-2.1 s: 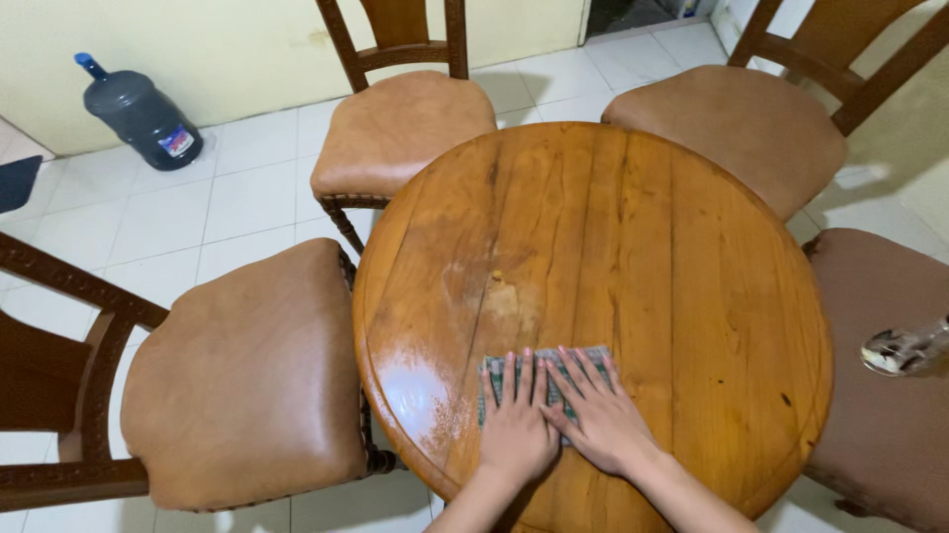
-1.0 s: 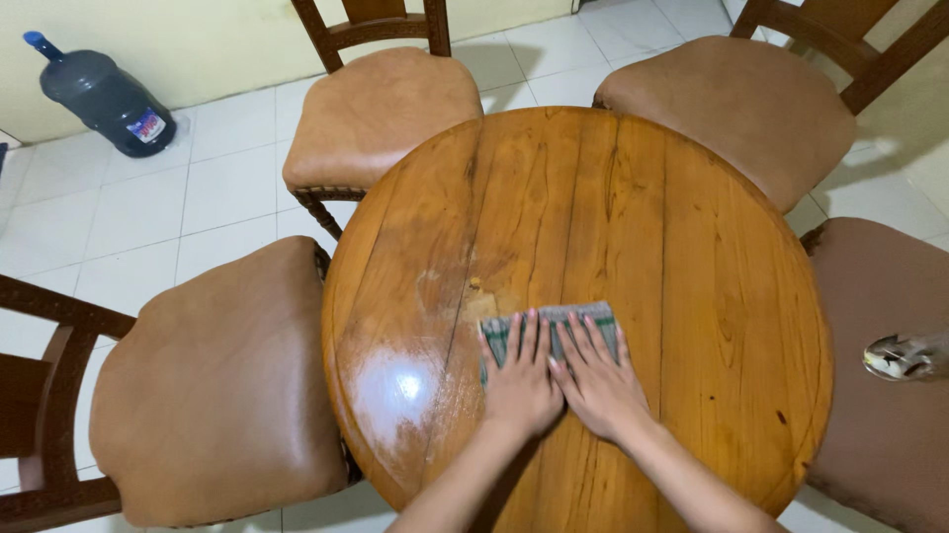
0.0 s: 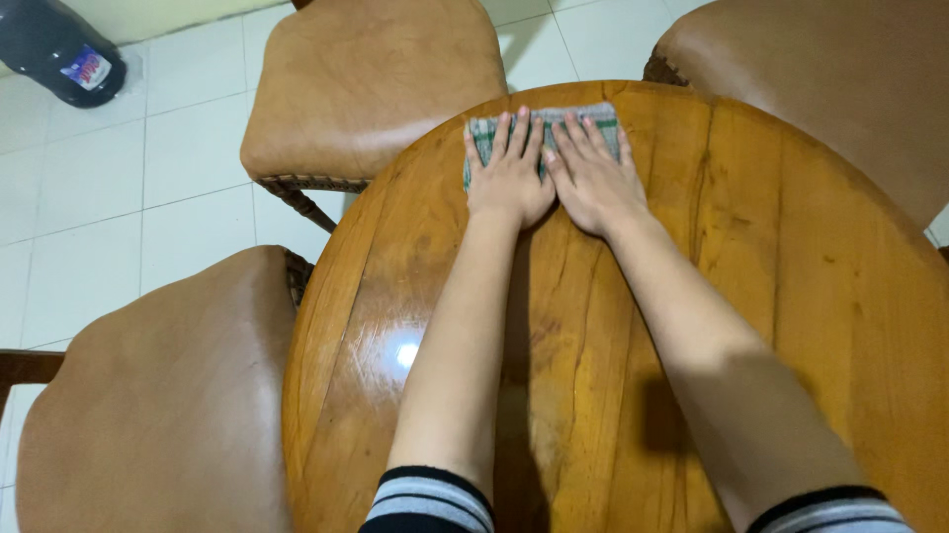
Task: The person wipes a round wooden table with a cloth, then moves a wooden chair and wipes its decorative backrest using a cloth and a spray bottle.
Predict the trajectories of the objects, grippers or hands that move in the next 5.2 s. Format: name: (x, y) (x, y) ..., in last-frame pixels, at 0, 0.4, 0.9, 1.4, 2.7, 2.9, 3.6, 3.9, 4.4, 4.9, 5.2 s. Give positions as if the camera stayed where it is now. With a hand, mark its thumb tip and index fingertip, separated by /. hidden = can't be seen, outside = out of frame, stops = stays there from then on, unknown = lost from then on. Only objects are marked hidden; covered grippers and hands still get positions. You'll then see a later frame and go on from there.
green and grey checked cloth: (541, 145) (539, 111) (556, 179) (597, 349) outside (683, 523) (674, 269) (671, 177) (677, 136) (678, 211) (692, 309)
left hand: (548, 162)/(536, 118) (544, 123)/(533, 86) (562, 202)/(549, 153) (603, 376)/(593, 314) outside outside/(683, 482) (674, 291)/(672, 237) (670, 195)/(668, 149) (678, 147)/(675, 105) (676, 230)/(675, 184) (689, 335)/(688, 278)
right hand: (550, 156)/(559, 122) (545, 117)/(554, 87) (562, 199)/(574, 159) (603, 389)/(622, 326) outside outside/(704, 482) (673, 289)/(689, 239) (672, 190)/(683, 151) (674, 139)/(688, 108) (676, 224)/(692, 187) (687, 335)/(709, 285)

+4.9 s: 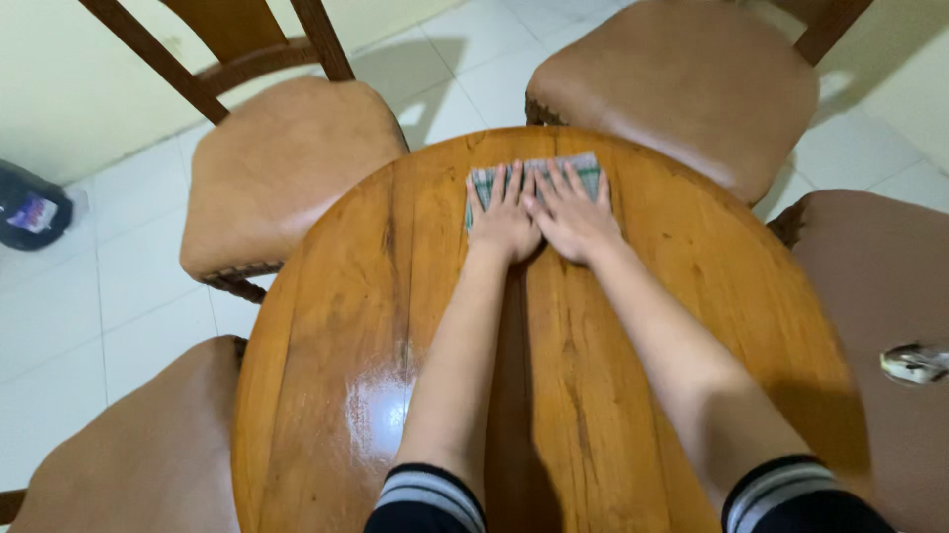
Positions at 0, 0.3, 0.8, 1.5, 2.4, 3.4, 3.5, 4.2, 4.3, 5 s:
green and grey checked cloth: (534, 192) (559, 264) (604, 389) outside (651, 315) (633, 167) (633, 175) (651, 305) (656, 334) outside
left hand: (536, 207)/(528, 173) (562, 286)/(553, 242) (611, 418)/(598, 358) outside/(661, 525) (656, 333)/(648, 284) (636, 172)/(631, 139) (637, 179)/(630, 145) (656, 326)/(648, 276) (661, 356)/(654, 301) outside/(727, 528)
right hand: (529, 202)/(540, 172) (554, 284)/(567, 242) (599, 423)/(616, 362) outside/(682, 527) (650, 329)/(664, 286) (632, 165)/(645, 140) (633, 175)/(644, 147) (648, 323)/(663, 278) (653, 353)/(669, 305) outside/(741, 529)

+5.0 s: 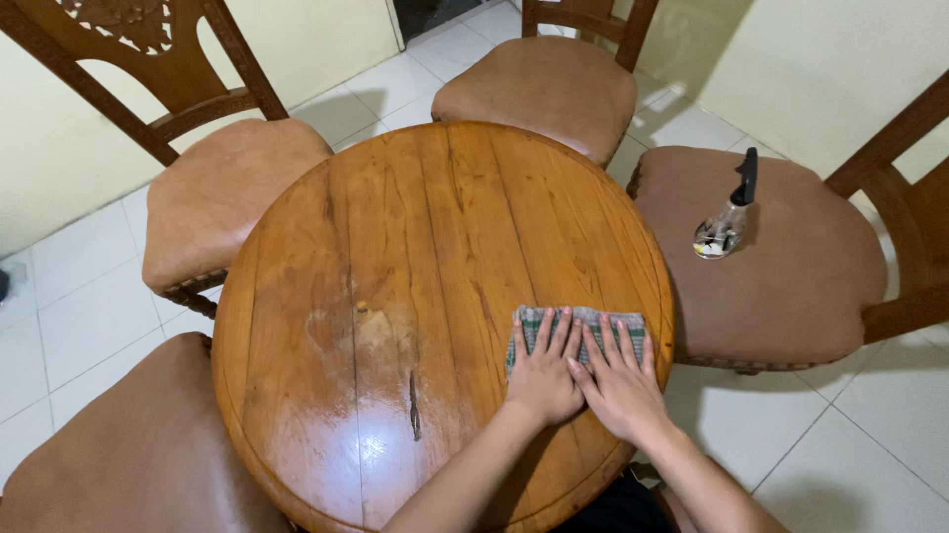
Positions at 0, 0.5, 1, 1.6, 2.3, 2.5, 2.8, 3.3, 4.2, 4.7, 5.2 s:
green and grey checked cloth: (577, 345) (609, 332) (602, 249) (569, 170) (574, 174) (588, 198) (608, 247) (622, 331) (552, 460) (459, 479) (351, 461)
left hand: (582, 367)/(576, 320) (614, 346)/(608, 304) (606, 260)/(598, 226) (579, 176)/(574, 149) (578, 184)/(572, 155) (592, 212)/(583, 181) (615, 261)/(605, 226) (630, 357)/(619, 310) (563, 512)/(544, 447) (479, 523)/(446, 470) (370, 492)/(335, 449)
right hand: (574, 365)/(589, 326) (613, 342)/(623, 307) (605, 254)/(613, 231) (576, 167)/(584, 152) (576, 175)/(581, 156) (589, 206)/(594, 184) (612, 257)/(616, 231) (628, 349)/(632, 312) (555, 509)/(556, 439) outside/(454, 458) (353, 504)/(346, 439)

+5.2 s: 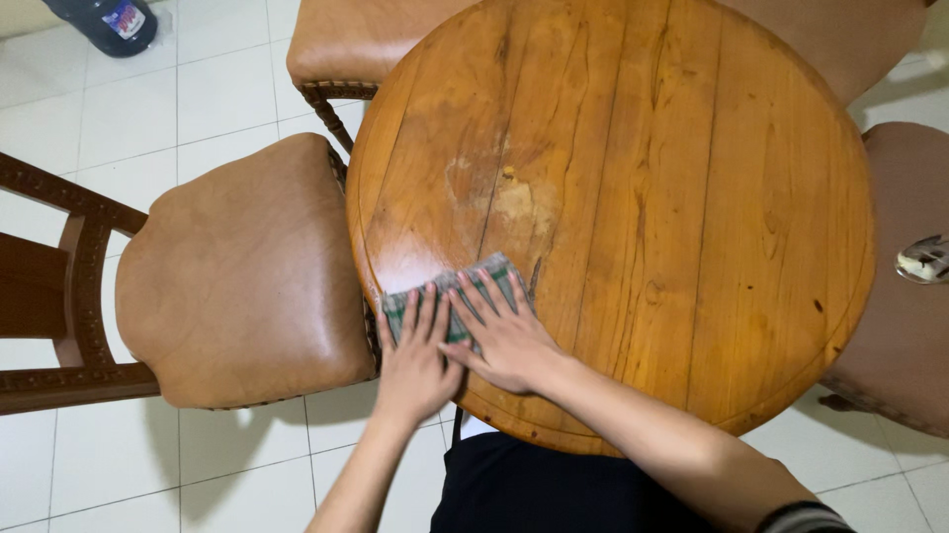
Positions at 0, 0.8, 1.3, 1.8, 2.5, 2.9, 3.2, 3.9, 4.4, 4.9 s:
green and grey checked cloth: (454, 311) (513, 356) (612, 375) (727, 345) (810, 200) (807, 158) (807, 130) (798, 82) (789, 81) (737, 136)
left hand: (460, 346)/(441, 293) (526, 393)/(506, 338) (609, 419)/(608, 355) (732, 378)/(734, 320) (800, 224)/(812, 179) (800, 176)/(814, 138) (804, 149)/(816, 111) (796, 102)/(806, 64) (792, 99)/(795, 63) (737, 157)/(741, 113)
right hand: (447, 350)/(454, 289) (514, 406)/(518, 339) (611, 419)/(627, 359) (726, 370)/(746, 325) (811, 202)/(829, 181) (806, 159)/(824, 143) (813, 130)/(825, 115) (807, 86)/(814, 72) (798, 89)/(806, 68) (735, 151)/(746, 127)

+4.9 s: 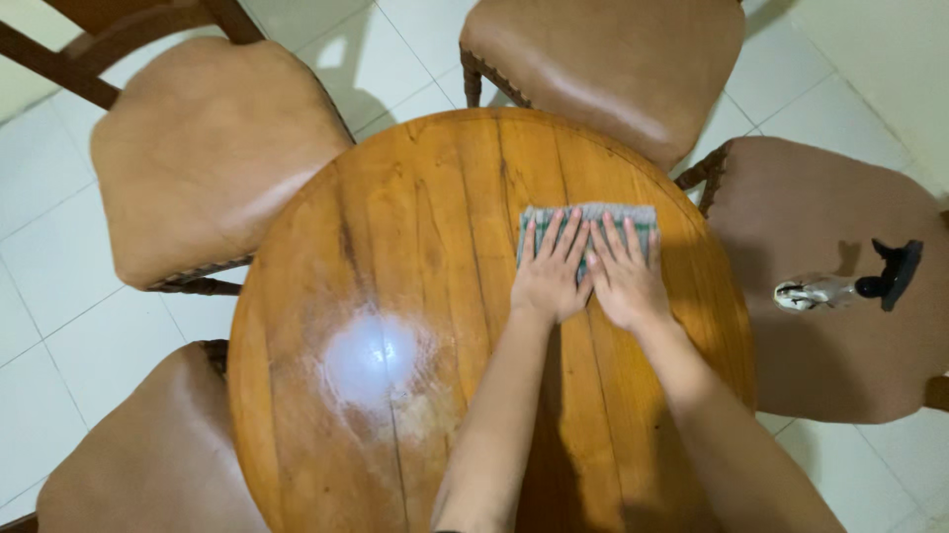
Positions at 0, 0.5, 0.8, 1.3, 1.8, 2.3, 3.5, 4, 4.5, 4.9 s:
green and grey checked cloth: (589, 243) (544, 368) (518, 445) outside outside outside outside outside outside outside
left hand: (594, 272)/(585, 221) (551, 398)/(537, 345) (521, 484)/(511, 424) outside/(491, 529) outside outside outside outside outside outside
right hand: (592, 260)/(596, 223) (550, 387)/(553, 344) (525, 472)/(529, 426) outside/(513, 523) outside outside outside outside outside outside

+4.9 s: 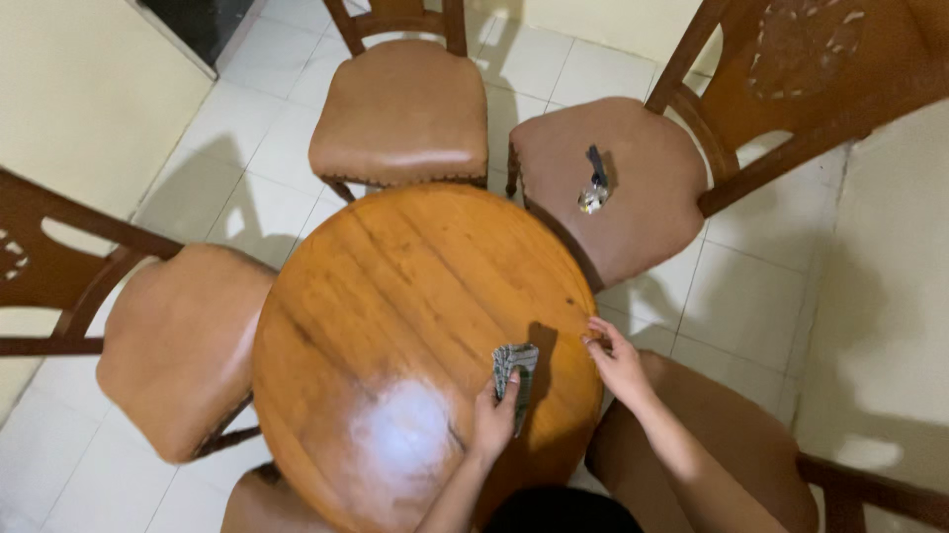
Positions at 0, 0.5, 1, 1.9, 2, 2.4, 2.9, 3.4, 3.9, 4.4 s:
green and grey checked cloth: (515, 378) (532, 281) (534, 279) (501, 451) (491, 482) outside outside outside outside outside
clear spray bottle with black trigger: (596, 187) (596, 187) (582, 189) (588, 424) (575, 461) outside outside outside outside outside
left hand: (517, 374)/(520, 374) (545, 296)/(540, 267) (556, 294)/(542, 265) (499, 466)/(500, 445) (490, 503)/(492, 476) outside outside outside outside outside
right hand: (586, 340)/(590, 317) (587, 217)/(608, 200) (576, 176)/(584, 172) (587, 429)/(595, 412) (578, 476)/(583, 465) outside outside outside outside outside

